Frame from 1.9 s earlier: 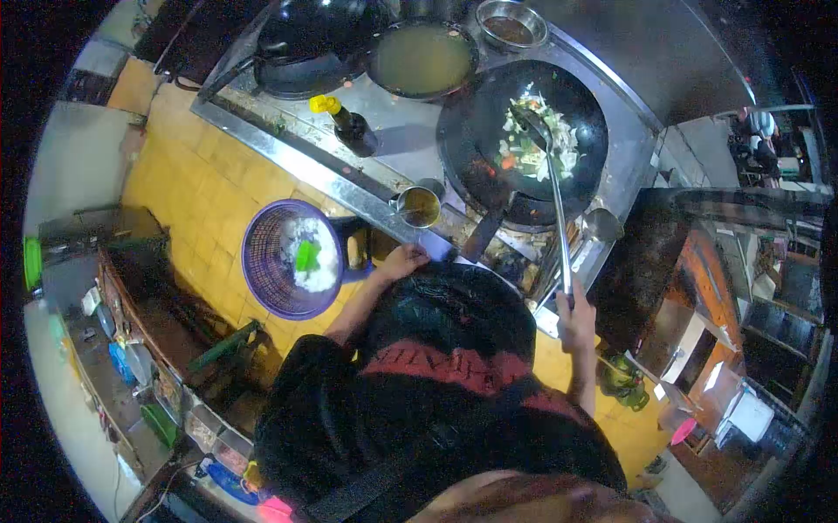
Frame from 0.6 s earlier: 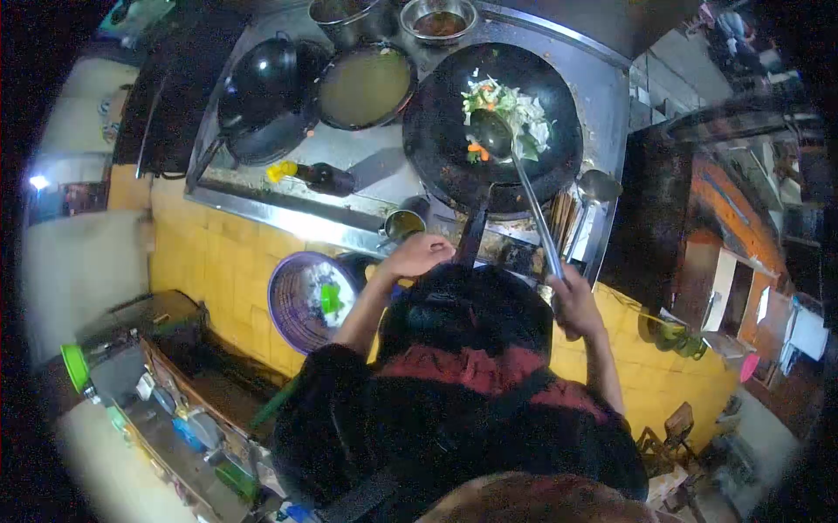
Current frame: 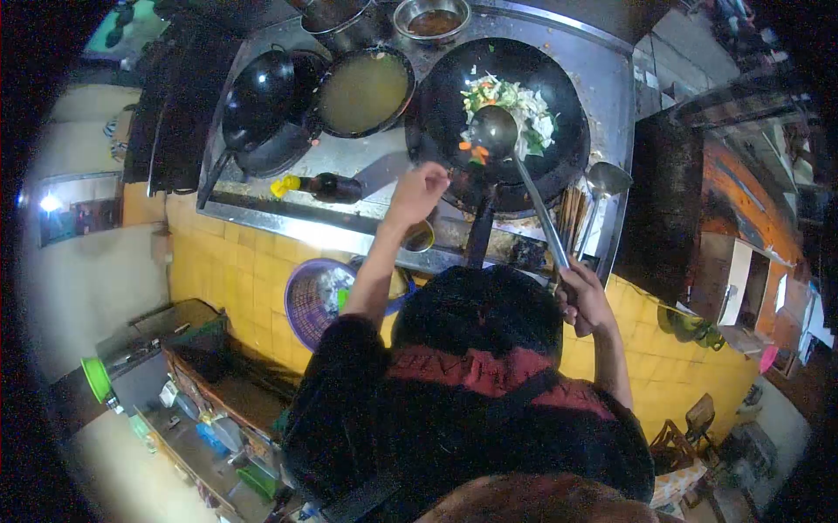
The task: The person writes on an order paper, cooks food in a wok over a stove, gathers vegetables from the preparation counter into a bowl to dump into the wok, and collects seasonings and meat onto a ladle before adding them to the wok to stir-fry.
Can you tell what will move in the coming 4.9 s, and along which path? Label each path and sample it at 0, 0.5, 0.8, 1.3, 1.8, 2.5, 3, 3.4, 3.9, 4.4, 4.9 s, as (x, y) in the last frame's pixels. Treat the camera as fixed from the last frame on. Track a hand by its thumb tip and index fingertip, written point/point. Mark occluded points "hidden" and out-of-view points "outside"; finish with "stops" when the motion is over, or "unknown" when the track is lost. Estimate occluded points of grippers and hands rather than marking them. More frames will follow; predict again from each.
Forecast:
long steel ladle: (529, 184) (536, 189) (538, 190) (531, 183) (532, 172) (525, 157) (483, 183) (489, 190) (494, 209) (489, 209) (489, 213)
long steel wok spatula: (592, 213) (592, 213) (592, 213) (592, 213) (592, 213) (592, 213) (592, 213) (613, 223) (595, 182) (588, 179) (598, 225)
orange carrot slices: (474, 150) (475, 155) (472, 156) (476, 148) (472, 125) (512, 63) (502, 93) (516, 94) (524, 121) (517, 128) (519, 131)
left hand: (448, 180)/(444, 173) (465, 148)/(469, 142) (463, 145)/(473, 146) (441, 141)/(446, 134) (448, 140)/(446, 133) (524, 224)/(520, 235) (461, 254)/(454, 260) (452, 274)/(449, 271) (462, 276)/(455, 276) (465, 274)/(459, 273) (455, 290)/(449, 289)
right hand: (564, 265)/(556, 260) (578, 268)/(568, 265) (585, 263)/(570, 263) (583, 267)/(571, 263) (587, 277)/(574, 260) (497, 247)/(499, 230) (571, 297)/(585, 294) (580, 313)/(586, 310) (594, 298)/(608, 275) (590, 295)/(602, 277) (583, 307)/(579, 303)

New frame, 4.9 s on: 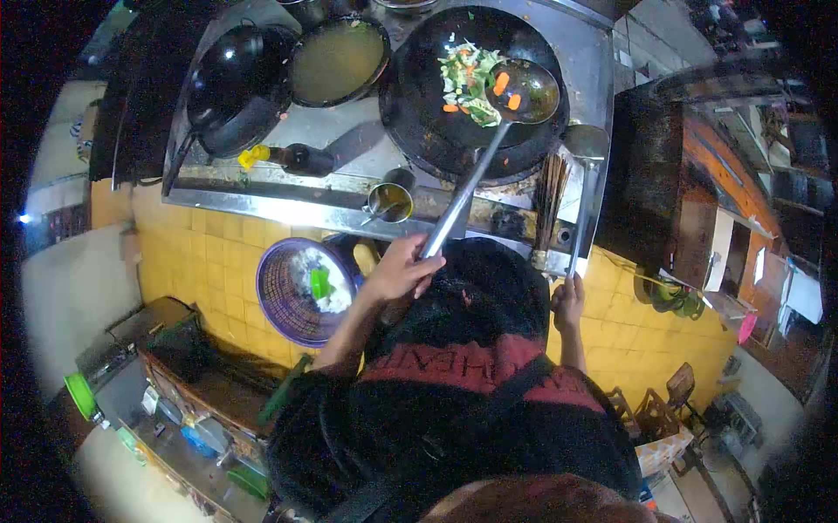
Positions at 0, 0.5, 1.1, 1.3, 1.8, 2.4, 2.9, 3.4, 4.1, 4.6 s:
long steel ladle: (477, 174) (475, 182) (472, 202) (473, 201) (471, 203) (471, 199) (471, 200) (466, 196) (489, 132) (512, 122)
long steel wok spatula: (584, 190) (565, 202) stops
orange carrot slices: (507, 90) (503, 101) (500, 121) (522, 121) (510, 135) (502, 128) (502, 132) (498, 129) (469, 77) (442, 81)
left hand: (444, 256)/(437, 256) (440, 267)/(431, 266) (438, 277)/(429, 277) (440, 279)/(429, 280) (441, 278)/(430, 279) (440, 273)/(430, 273) (440, 274)/(432, 274) (440, 269)/(431, 270) (468, 177)/(481, 197) (401, 235)/(409, 235)
right hand: (570, 273)/(566, 270) (568, 225)/(574, 228) (514, 103)/(512, 100) (524, 113)/(523, 106) (524, 114)/(538, 112) (528, 111)/(528, 109) (517, 114)/(518, 110) (514, 112)/(509, 102) (499, 220)/(504, 209) (518, 202)/(530, 172)

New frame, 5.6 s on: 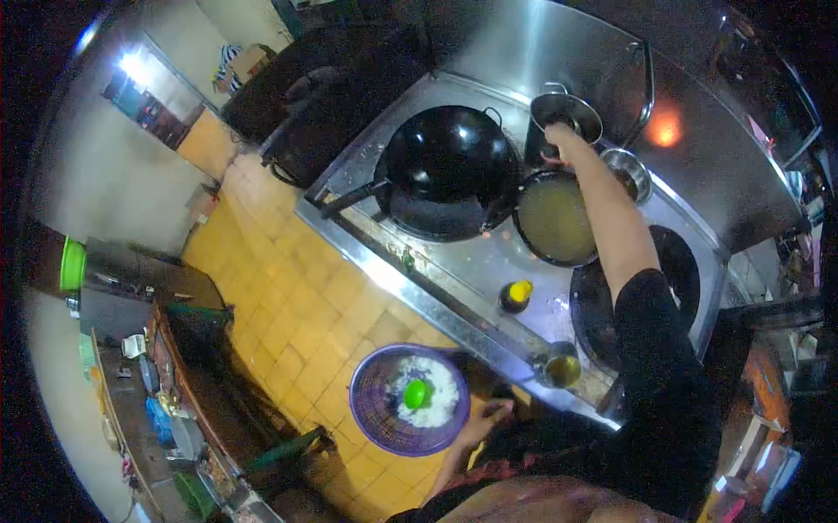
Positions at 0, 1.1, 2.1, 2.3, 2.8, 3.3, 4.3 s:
long steel ladle: hidden (666, 229) (638, 216) (587, 154) (556, 133) (626, 169) (680, 360)
left hand: (511, 404)/(513, 399) (553, 402)/(553, 399) (556, 401)/(553, 393) (534, 395)/(530, 391) (508, 392)/(508, 389) (535, 390)/(533, 386) (557, 377)/(556, 343)
right hand: (542, 130)/(541, 135) (702, 263)/(680, 258) (621, 291)/(634, 263) (573, 166)/(571, 164) (559, 113)/(558, 113) (660, 195)/(644, 196) (654, 417)/(666, 396)

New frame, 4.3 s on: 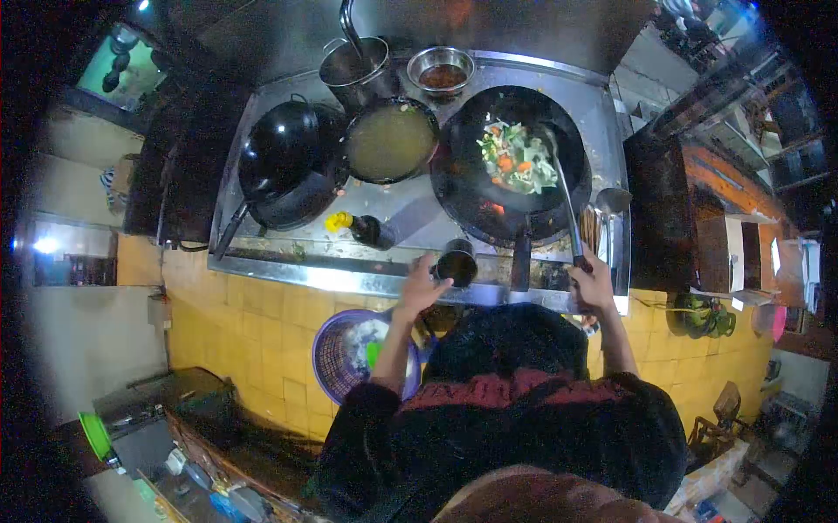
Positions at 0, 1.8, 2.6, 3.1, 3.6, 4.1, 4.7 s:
long steel ladle: (566, 196) (337, 82) (552, 178) (568, 210) (592, 216) (599, 218) (592, 202)
steel oil mug: (456, 265) (395, 297) (436, 219) (491, 130) (527, 69) (551, 61) (454, 234)
left hand: (448, 277)/(427, 247) (388, 313)/(380, 292) (421, 238)/(420, 218) (475, 141)/(479, 113) (503, 93)/(530, 76) (523, 91)/(555, 70) (448, 248)/(443, 239)
right hand: (571, 267)/(577, 239) (332, 70)/(335, 70) (580, 257)/(578, 227) (582, 310)/(590, 275) (582, 296)/(598, 264) (629, 289)/(629, 262) (621, 255)/(620, 228)

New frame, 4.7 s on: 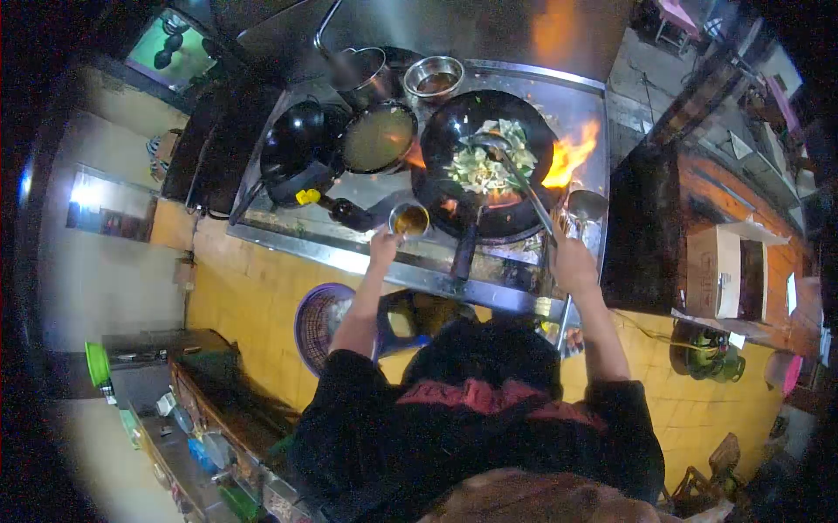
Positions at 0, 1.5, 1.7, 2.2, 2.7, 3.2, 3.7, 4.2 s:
long steel ladle: (526, 191) (517, 198) (533, 180) (455, 244) outside outside outside outside
steel oil mug: (409, 220) (394, 248) (394, 248) (394, 248) hidden hidden hidden hidden
left hand: (402, 231)/(400, 224) (391, 354)/(384, 346) (414, 383)/(408, 377) (422, 418)/(417, 411) outside outside outside outside
right hand: (558, 249)/(560, 220) (557, 240)/(555, 215) (559, 238)/(561, 215) (500, 332)/(504, 302) outside outside outside outside

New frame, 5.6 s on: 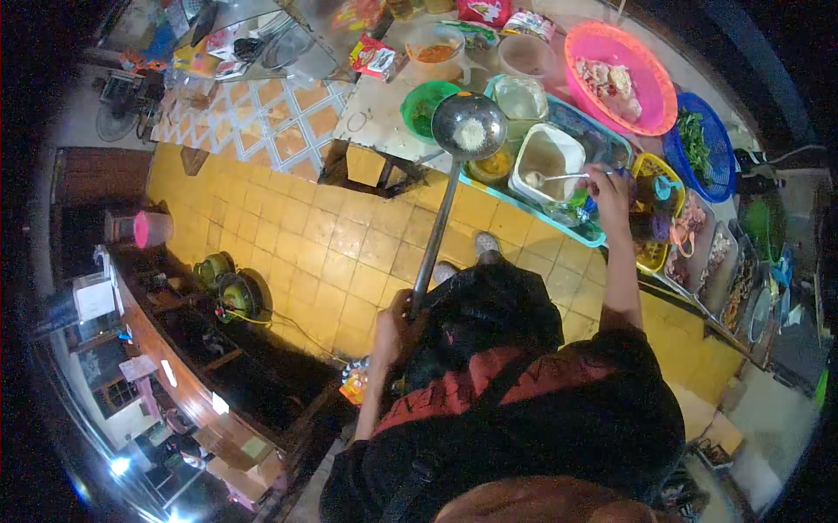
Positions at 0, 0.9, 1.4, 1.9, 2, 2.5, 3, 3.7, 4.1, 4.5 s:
long steel ladle: (446, 203) (465, 189) (415, 197) (440, 177) (466, 170) (533, 182) (526, 179) (577, 192) (560, 207) (554, 219)
sauce bottle with light blue cap: (657, 190) (657, 190) (657, 190) (657, 190) (657, 190) (657, 190) (654, 186) (674, 129) (663, 132) (642, 146)
left hand: (426, 307)/(416, 291) (434, 305)/(424, 289) (417, 301)/(406, 293) (430, 287)/(418, 275) (441, 281)/(430, 266) (475, 278)/(474, 260) (480, 276)/(473, 257) (521, 279)/(515, 259) (512, 289)/(504, 279) (500, 297)/(501, 274)
right hand: (595, 163)/(587, 165) (581, 174)/(582, 173) (601, 163)/(601, 159) (619, 201)/(637, 194) (646, 231)/(663, 233) (688, 209)/(691, 200) (652, 203)/(654, 167) (680, 137)/(675, 99) (664, 148)/(658, 115) (650, 147)/(635, 132)

